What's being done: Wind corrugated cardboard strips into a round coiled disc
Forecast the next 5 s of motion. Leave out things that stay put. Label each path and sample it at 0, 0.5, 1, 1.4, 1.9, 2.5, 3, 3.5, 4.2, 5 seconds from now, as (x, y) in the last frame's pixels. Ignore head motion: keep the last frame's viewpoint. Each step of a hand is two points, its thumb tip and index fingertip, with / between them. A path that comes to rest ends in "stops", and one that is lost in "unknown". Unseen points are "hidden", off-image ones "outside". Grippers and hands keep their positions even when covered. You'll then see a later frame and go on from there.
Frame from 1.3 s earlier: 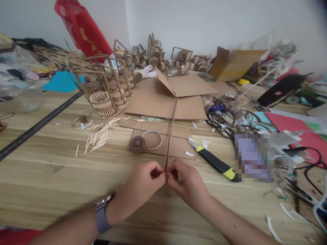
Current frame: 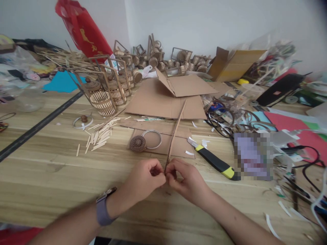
long thin cardboard strip: (174, 135) (165, 134) (159, 135) (160, 135) (162, 130) (164, 132) (164, 133) (165, 132) (156, 134) (155, 134)
left hand: (161, 178)/(162, 180) (161, 172)/(161, 175) (162, 174)/(162, 177) (161, 176)/(163, 179) (161, 172)/(162, 178) (164, 167)/(164, 175) (160, 171)/(161, 178) (161, 168)/(165, 171) (162, 165)/(169, 168) (165, 167)/(169, 172)
right hand: (171, 175)/(169, 180) (169, 170)/(166, 173) (171, 171)/(168, 175) (174, 173)/(171, 176) (172, 171)/(169, 174) (169, 170)/(167, 168) (171, 168)/(169, 171) (172, 166)/(169, 169) (169, 166)/(168, 166) (172, 167)/(169, 170)

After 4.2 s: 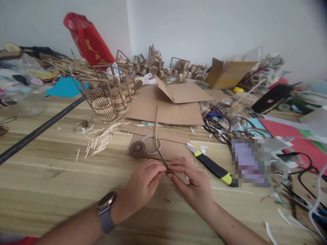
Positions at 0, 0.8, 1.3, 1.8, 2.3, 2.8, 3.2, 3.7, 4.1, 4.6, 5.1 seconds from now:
long thin cardboard strip: (156, 140) (155, 139) (162, 139) (165, 137) (163, 138) (169, 137) (168, 137) (169, 136) (170, 136) (170, 136) (169, 134)
left hand: (161, 171)/(168, 173) (164, 173)/(168, 178) (166, 173)/(166, 174) (162, 171)/(164, 177) (161, 173)/(163, 181) (164, 169)/(168, 176) (164, 170)/(167, 179) (167, 169)/(170, 175) (167, 169)/(170, 176) (169, 170)/(170, 177) (163, 162)/(163, 172)
right hand: (169, 172)/(167, 171) (172, 172)/(168, 175) (171, 170)/(167, 171) (169, 169)/(164, 172) (171, 169)/(168, 172) (168, 171)/(165, 172) (169, 169)/(167, 172) (170, 170)/(167, 173) (171, 170)/(167, 171) (174, 167)/(171, 168) (180, 159)/(181, 154)

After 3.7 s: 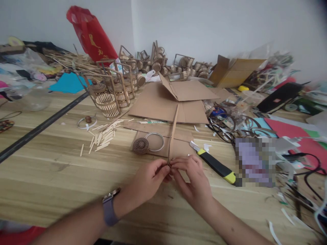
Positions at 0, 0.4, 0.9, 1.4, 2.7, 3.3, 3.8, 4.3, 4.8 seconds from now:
long thin cardboard strip: (173, 133) (174, 133) (174, 134) (173, 131) (164, 131) (165, 128) (167, 130) (174, 131) (177, 133)
black and yellow utility knife: (214, 163) (214, 163) (214, 163) (214, 163) (199, 173) (198, 174) (201, 170) (204, 178) (200, 183)
left hand: (172, 166)/(173, 172) (171, 166)/(174, 174) (173, 167)/(174, 174) (168, 159)/(167, 169) (164, 160)/(162, 170) (164, 163)/(164, 171) (165, 160)/(163, 171) (166, 158)/(167, 164) (169, 164)/(171, 169)
right hand: (175, 167)/(172, 170) (175, 167)/(171, 168) (178, 164)/(175, 165) (184, 157)/(185, 151) (186, 171)/(178, 165) (185, 171)/(177, 166) (188, 165)/(183, 158) (189, 174)/(178, 151) (182, 176)/(170, 155)

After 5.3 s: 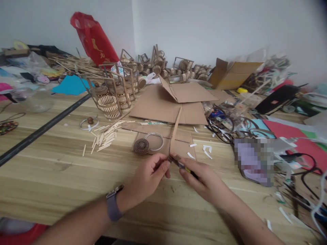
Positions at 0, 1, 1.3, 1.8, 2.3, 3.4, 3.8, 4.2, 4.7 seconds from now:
black and yellow utility knife: (197, 177) (217, 169) stops
left hand: (169, 161)/(172, 164) (172, 165)/(173, 167) (173, 168)/(176, 170) (172, 170)/(176, 172) (174, 168)/(174, 173) (172, 166)/(175, 173) (171, 169)/(173, 176) (175, 168)/(175, 175) (174, 167)/(175, 173)
right hand: (181, 170)/(168, 155) (177, 165)/(175, 160) (176, 164)/(175, 165) (180, 162)/(178, 165) (177, 167)/(174, 169) (174, 168)/(172, 169) (178, 165)/(174, 167) stops

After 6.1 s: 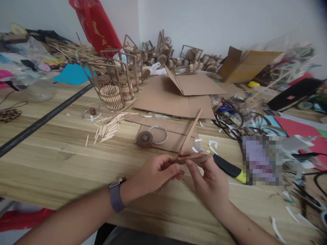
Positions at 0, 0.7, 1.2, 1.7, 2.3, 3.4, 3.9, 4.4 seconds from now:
long thin cardboard strip: (190, 133) (182, 133) (187, 132) (185, 134) (183, 132) (182, 133) (173, 129) (177, 124)
black and yellow utility knife: (225, 165) (225, 165) (225, 165) (225, 165) (225, 165) (225, 165) (216, 157) (208, 172)
left hand: (183, 165)/(184, 169) (182, 164)/(183, 170) (183, 161)/(183, 168) (182, 164)/(185, 169) (182, 163)/(184, 170) (180, 158)/(179, 165) (172, 152)/(169, 160) (171, 156)/(169, 162)
right hand: (187, 159)/(184, 161) (186, 160)/(183, 162) (180, 163)/(178, 163) (188, 161)/(183, 161) (185, 163)/(180, 164) (191, 157)/(191, 151) (204, 154)/(199, 148) (192, 168)/(179, 158)

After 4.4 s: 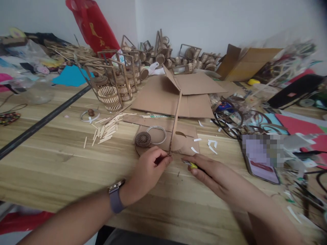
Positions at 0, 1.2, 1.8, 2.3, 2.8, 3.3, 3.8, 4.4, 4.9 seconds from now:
long thin cardboard strip: (175, 125) (175, 129) (177, 131) (176, 130) (175, 131) (184, 125) (179, 130) (201, 111) (180, 122)
black and yellow utility knife: (205, 173) (208, 174) (207, 176) (205, 178) (204, 177) (204, 180) (201, 177) (202, 185) (206, 177)
left hand: (169, 157)/(168, 163) (169, 154)/(169, 159) (171, 157)/(170, 162) (173, 157)/(173, 161) (172, 157)/(174, 159) (172, 158)/(174, 160) (173, 158)/(176, 158) (172, 156)/(174, 164) (169, 152)/(169, 160)
right hand: (190, 169)/(177, 159) (192, 171)/(180, 154) (190, 172)/(175, 153) (185, 173)/(171, 155) (183, 168)/(169, 155) (186, 166)/(175, 150) (183, 169)/(169, 156) (185, 165)/(172, 157) (191, 173)/(179, 150)

